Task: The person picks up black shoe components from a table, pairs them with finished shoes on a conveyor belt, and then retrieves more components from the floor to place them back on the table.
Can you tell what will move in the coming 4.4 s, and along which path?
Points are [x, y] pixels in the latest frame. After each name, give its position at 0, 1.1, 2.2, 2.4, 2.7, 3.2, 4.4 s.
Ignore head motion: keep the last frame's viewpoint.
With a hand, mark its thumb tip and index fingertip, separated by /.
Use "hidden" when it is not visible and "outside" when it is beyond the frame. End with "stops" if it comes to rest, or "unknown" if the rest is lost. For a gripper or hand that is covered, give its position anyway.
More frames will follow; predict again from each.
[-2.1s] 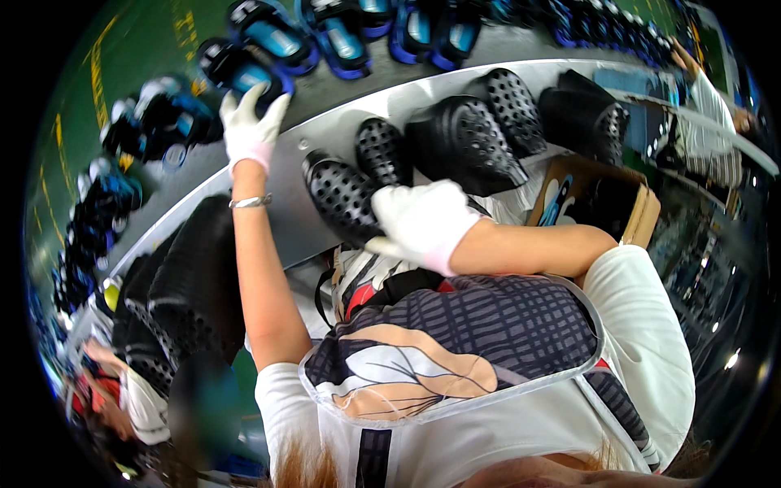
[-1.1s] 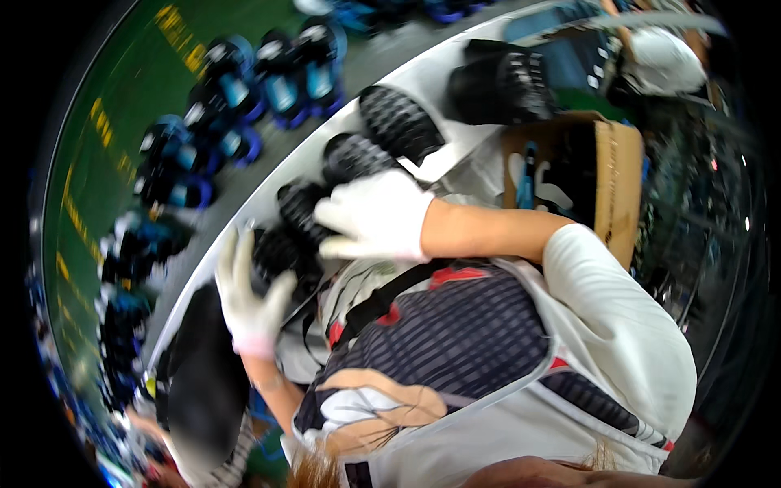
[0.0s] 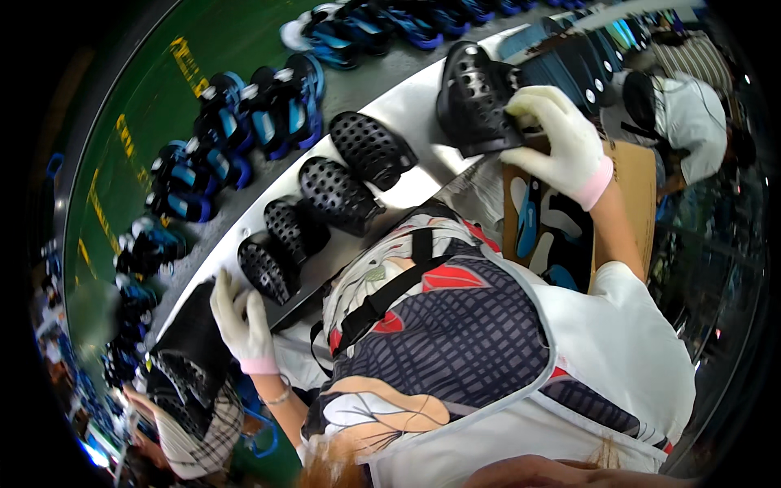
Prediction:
black perforated shoe insert: [473, 98] [165, 214] [158, 212] hidden hidden hidden hidden
black perforated shoe insert: hidden hidden hidden hidden [491, 95] [491, 95] [450, 66]
black and blue sneaker: [181, 203] [160, 210] [166, 205] [157, 211] [155, 230] stops
black and blue sneaker: [183, 171] [183, 171] [183, 171] [183, 171] [160, 187] [189, 181] [177, 198]
left hand: [253, 296]/[222, 271] [202, 222]/[185, 217] [197, 211]/[193, 212] [177, 208]/[164, 205] [199, 183]/[195, 193] [214, 190]/[209, 188] [195, 226]/[195, 210]
right hand: [504, 153]/[506, 113] [173, 211]/[183, 190] [165, 212]/[166, 204] [183, 196]/[189, 180] [270, 163]/[263, 146] [302, 103]/[295, 91] [495, 107]/[482, 84]

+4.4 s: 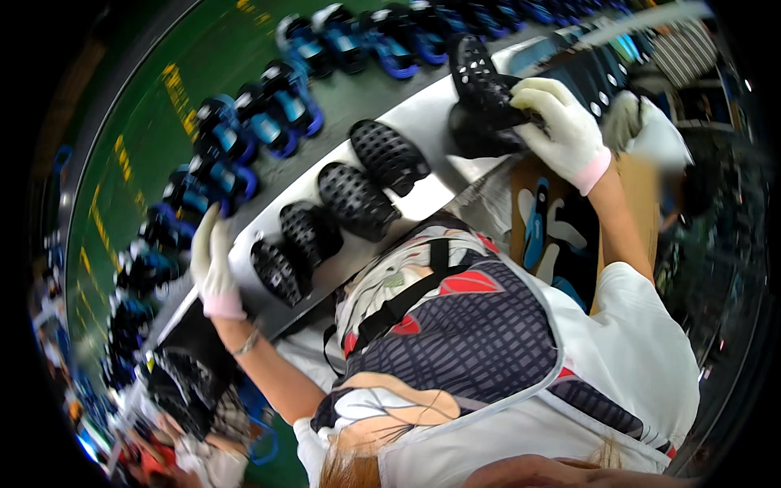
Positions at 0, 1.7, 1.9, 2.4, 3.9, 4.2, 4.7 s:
black perforated shoe insert: [483, 83] [280, 205] [226, 259] [191, 245] hidden hidden hidden
black and blue sneaker: [195, 195] [195, 195] [195, 195] [195, 195] [164, 219] stops
black and blue sneaker: [225, 174] [225, 174] [225, 174] [225, 174] [225, 174] [195, 189] [201, 169]
black and blue sneaker: [226, 129] [226, 129] [226, 129] [226, 129] [226, 129] [226, 129] [233, 147]
left hand: [214, 229]/[213, 212] [264, 228]/[266, 196] [218, 259]/[229, 209] [190, 241]/[198, 230] [201, 215]/[193, 215] [228, 206]/[212, 201] [237, 174]/[228, 177]
right hand: [522, 124]/[512, 101] [317, 231]/[299, 161] [269, 274]/[234, 222] [209, 252]/[220, 226] [174, 188]/[180, 180] [212, 177]/[205, 152] [271, 150]/[268, 147]

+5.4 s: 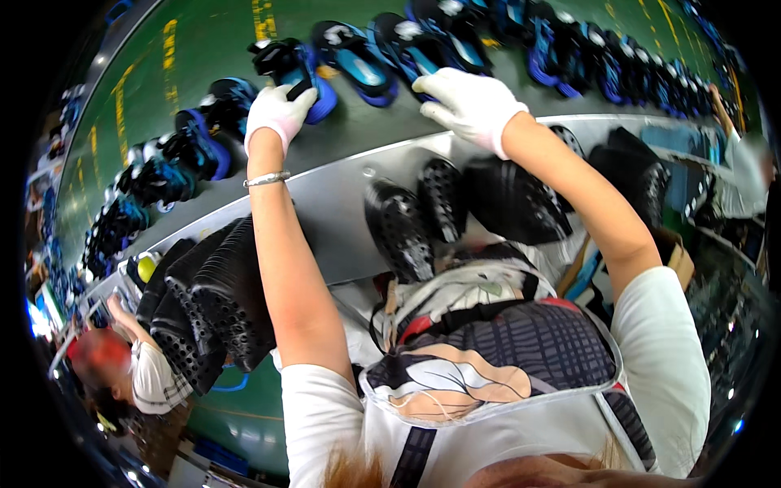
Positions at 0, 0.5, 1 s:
black and blue sneaker: [294, 76] [315, 93] [315, 93]
left hand: [316, 90]/[296, 96] [301, 150]/[279, 134] [331, 169]/[314, 152]
right hand: [429, 108]/[422, 87] [657, 192]/[656, 185] [629, 209]/[641, 179]

